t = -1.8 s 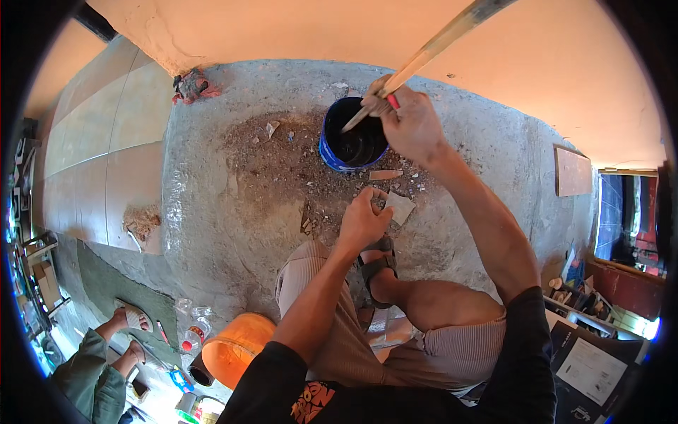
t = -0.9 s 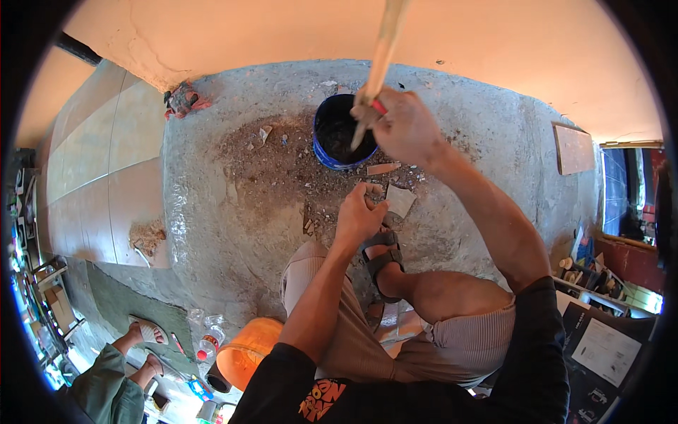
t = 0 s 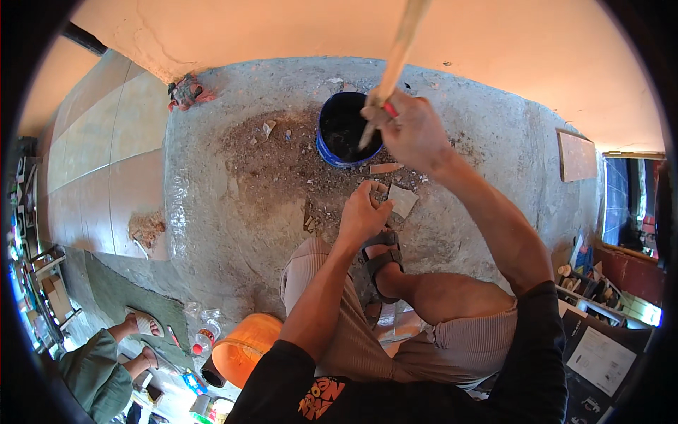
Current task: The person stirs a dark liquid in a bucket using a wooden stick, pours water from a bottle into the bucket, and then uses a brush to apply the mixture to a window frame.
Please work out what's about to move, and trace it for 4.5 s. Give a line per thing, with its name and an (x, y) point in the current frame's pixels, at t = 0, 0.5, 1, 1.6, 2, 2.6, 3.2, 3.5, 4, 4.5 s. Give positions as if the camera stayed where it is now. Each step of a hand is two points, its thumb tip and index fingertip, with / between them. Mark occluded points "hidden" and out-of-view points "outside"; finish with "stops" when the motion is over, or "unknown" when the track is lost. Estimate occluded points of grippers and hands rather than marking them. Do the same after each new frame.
long wooden stirring stick: (388, 85) (408, 79) (422, 80) (385, 93) (395, 88) (392, 97) (418, 101) (417, 95) (416, 95) (422, 98)
small red-tipped tube: (390, 109) (403, 98) (412, 99) (370, 119) (381, 109) (380, 122) (403, 120) (403, 114) (403, 112) (417, 110)
left hand: (391, 202)/(382, 190) (365, 166)/(351, 167) (335, 158)/(330, 165) (346, 160)/(334, 165) (344, 149)/(331, 156) (314, 150)/(306, 149) (267, 189)/(291, 159) (279, 158)/(283, 133) (237, 171)/(257, 138) (241, 208)/(197, 180)
right hand: (373, 104)/(373, 99) (383, 91)/(392, 91) (395, 94)/(404, 105) (360, 110)/(375, 118) (372, 102)/(388, 116) (366, 113)/(379, 124) (384, 104)/(395, 117) (389, 103)/(398, 114) (386, 103)/(395, 112) (394, 97)/(402, 105)

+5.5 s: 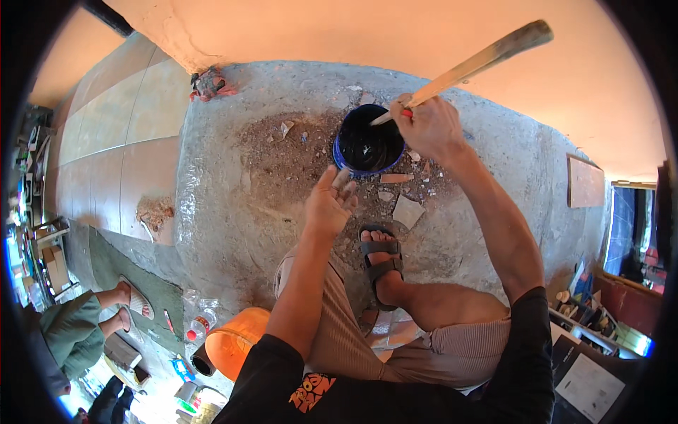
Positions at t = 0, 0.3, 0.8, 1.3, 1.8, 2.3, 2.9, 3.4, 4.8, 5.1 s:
long wooden stirring stick: (421, 96) (412, 98) (428, 98) (405, 105) (421, 97) (438, 119) (406, 105) (411, 113) (424, 127) (420, 122)
small red-tipped tube: (407, 113) (397, 120) (414, 116) (391, 130) (406, 116) (425, 137) (392, 120) (402, 137) (409, 143) (404, 140)
left hand: (328, 161)/(335, 162) (378, 189)/(367, 180) (392, 212)/(379, 191) (393, 212)/(379, 189) (398, 217)/(385, 193) (396, 216)/(385, 191) (398, 216)/(387, 189) (399, 218)/(388, 191) (395, 226)/(381, 205) (400, 225)/(386, 202)
right hand: (395, 106)/(405, 118) (394, 111)/(402, 123) (405, 105)/(411, 117) (385, 114)/(394, 125) (394, 110)/(402, 122) (403, 121)/(412, 135) (384, 118)/(394, 127) (389, 124)/(400, 132) (390, 126)/(403, 138) (391, 128)/(403, 140)

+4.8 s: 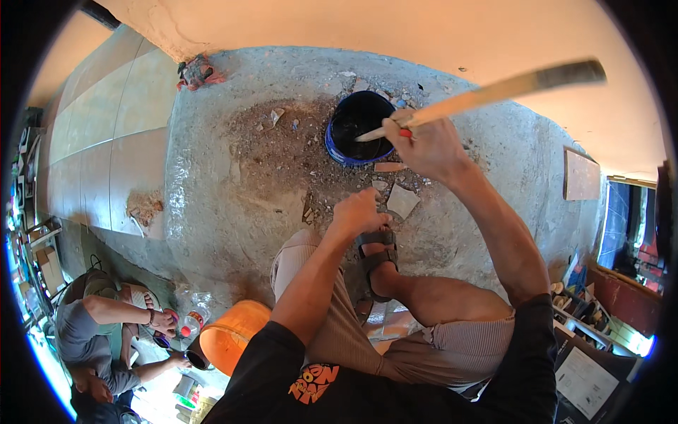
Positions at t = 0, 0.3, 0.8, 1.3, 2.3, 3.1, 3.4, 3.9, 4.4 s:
long wooden stirring stick: (423, 116) (418, 110) (424, 118) (432, 112) (424, 106) (441, 85) (444, 89) (432, 94) (421, 98)
small red-tipped tube: (406, 132) (401, 129) (409, 136) (416, 129) (407, 126) (429, 98) (428, 104) (415, 108) (405, 116)
right hand: (386, 114)/(399, 126) (387, 116)/(400, 128) (393, 121)/(399, 132) (395, 112)/(405, 124) (390, 113)/(397, 124) (410, 84)/(421, 100) (409, 91)/(423, 107) (401, 97)/(412, 111) (390, 107)/(401, 115)

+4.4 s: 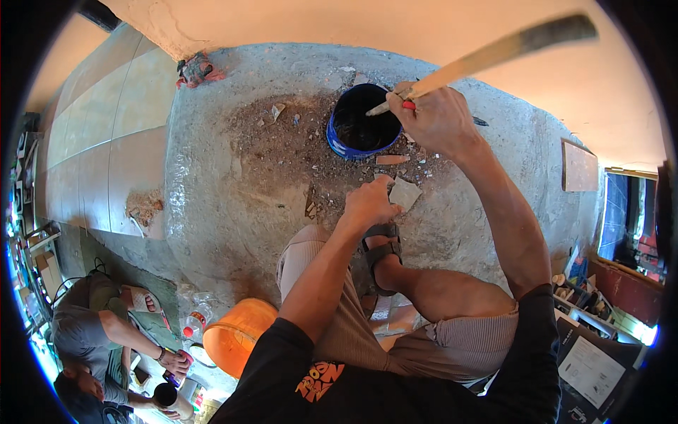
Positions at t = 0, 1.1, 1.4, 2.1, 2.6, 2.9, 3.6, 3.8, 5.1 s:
long wooden stirring stick: (423, 87) (431, 82) (440, 79) (419, 101) (421, 99) (431, 102) (442, 109) (427, 115) (438, 111)
small red-tipped tube: (408, 105) (418, 97) (425, 95) (406, 119) (404, 116) (414, 116) (425, 120) (409, 130) (420, 124)
right hand: (393, 96)/(404, 104) (400, 85)/(415, 101) (406, 83)/(418, 98) (391, 105)/(400, 116) (392, 107)/(400, 115) (398, 107)/(407, 115) (407, 103)/(419, 116) (399, 114)/(414, 130) (401, 106)/(413, 117)

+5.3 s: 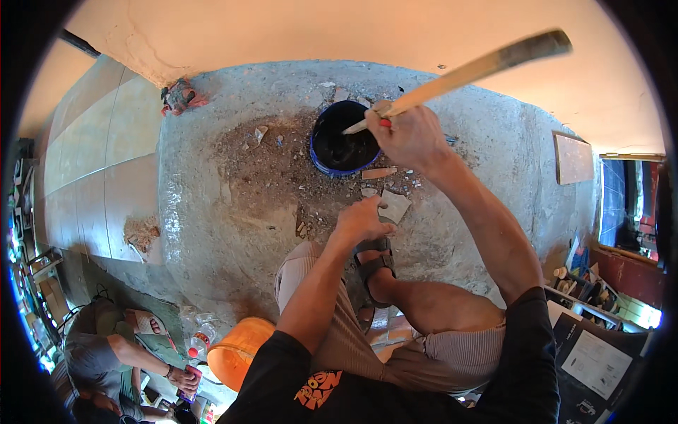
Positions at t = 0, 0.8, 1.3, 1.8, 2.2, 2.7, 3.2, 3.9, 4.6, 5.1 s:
long wooden stirring stick: (400, 105) (415, 116) (407, 121) (383, 107) (420, 97) (420, 83) (424, 85) (429, 80) stops
small red-tipped tube: (385, 123) (397, 130) (390, 143) (368, 135) (402, 115) (410, 101) (426, 93) hidden hidden (400, 186)
left hand: (390, 227)/(377, 199) (396, 230)/(382, 200) (392, 229)/(377, 197) (391, 231)/(378, 198) (394, 233)/(380, 199) (393, 231)/(379, 199) (389, 227)/(375, 196) (389, 224)/(378, 199) (197, 342)/(188, 336) (216, 348)/(198, 345)
right hand: (374, 119)/(384, 126) (376, 121)/(386, 131) (372, 124)/(387, 136) (358, 128)/(370, 136) (386, 109)/(396, 120) (394, 92)/(405, 99) (403, 82)/(408, 101) (425, 89)/(423, 93) (406, 174)/(415, 172) (392, 203)/(400, 196)

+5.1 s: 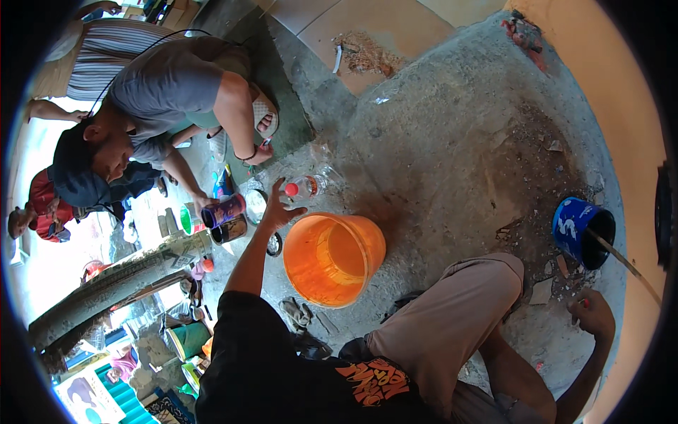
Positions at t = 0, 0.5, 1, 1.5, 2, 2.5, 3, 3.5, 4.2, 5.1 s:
clear plastic water bottle: (312, 184) (307, 172) (507, 155) (581, 199) (584, 208) (582, 199) (583, 196) (582, 193) (581, 194) (585, 200)
red bottle cap: (291, 190) (293, 167) (527, 155) (608, 218) (621, 237) (639, 251) (636, 256) (636, 260) (634, 260) (618, 234)
small red-tipped tube: (584, 303) (589, 292) (597, 202) (612, 215) (614, 245) (633, 255) (630, 261) (631, 265) (630, 263) (616, 235)
left hand: (303, 205)/(287, 182) (320, 179)/(303, 156) (510, 172)/(511, 129) (579, 213)/(592, 180) (580, 227)/(595, 193) (574, 217)/(592, 184) (577, 212)/(594, 188) (575, 206)/(594, 186) (575, 207)/(594, 187) (579, 215)/(598, 189)
right hand: (571, 305)/(575, 307) (572, 289)/(575, 287) (582, 184)/(580, 179) (606, 197)/(610, 207) (611, 233)/(615, 220) (626, 244)/(635, 231) (623, 251)/(632, 239) (623, 253)/(632, 242) (621, 254)/(630, 242) (606, 230)/(614, 216)

